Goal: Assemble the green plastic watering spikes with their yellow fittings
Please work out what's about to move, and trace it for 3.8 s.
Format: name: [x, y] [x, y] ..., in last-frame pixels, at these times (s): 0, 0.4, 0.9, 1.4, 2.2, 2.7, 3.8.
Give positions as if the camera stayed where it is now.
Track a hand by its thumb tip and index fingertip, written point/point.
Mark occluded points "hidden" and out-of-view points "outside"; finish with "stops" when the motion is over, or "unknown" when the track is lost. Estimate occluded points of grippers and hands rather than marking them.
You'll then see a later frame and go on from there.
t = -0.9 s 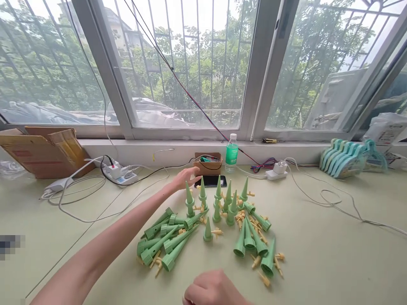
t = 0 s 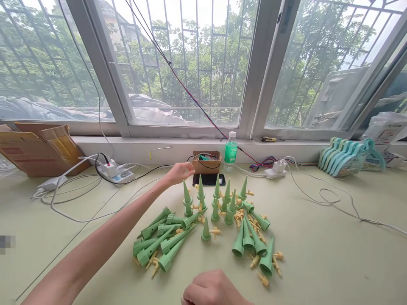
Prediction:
green watering spike with yellow fitting: [206, 231] [206, 231] [206, 231] [210, 215] [206, 218] [208, 220] [209, 213]
left hand: [195, 171]/[193, 172] [168, 169]/[165, 181] [201, 208]/[201, 202] [214, 213]/[210, 217] stops
right hand: [192, 298]/outside [194, 290]/outside [201, 257]/[205, 268] [222, 214]/[217, 214] [217, 220]/[211, 223] [217, 221]/[217, 229] [217, 217]/[216, 222]

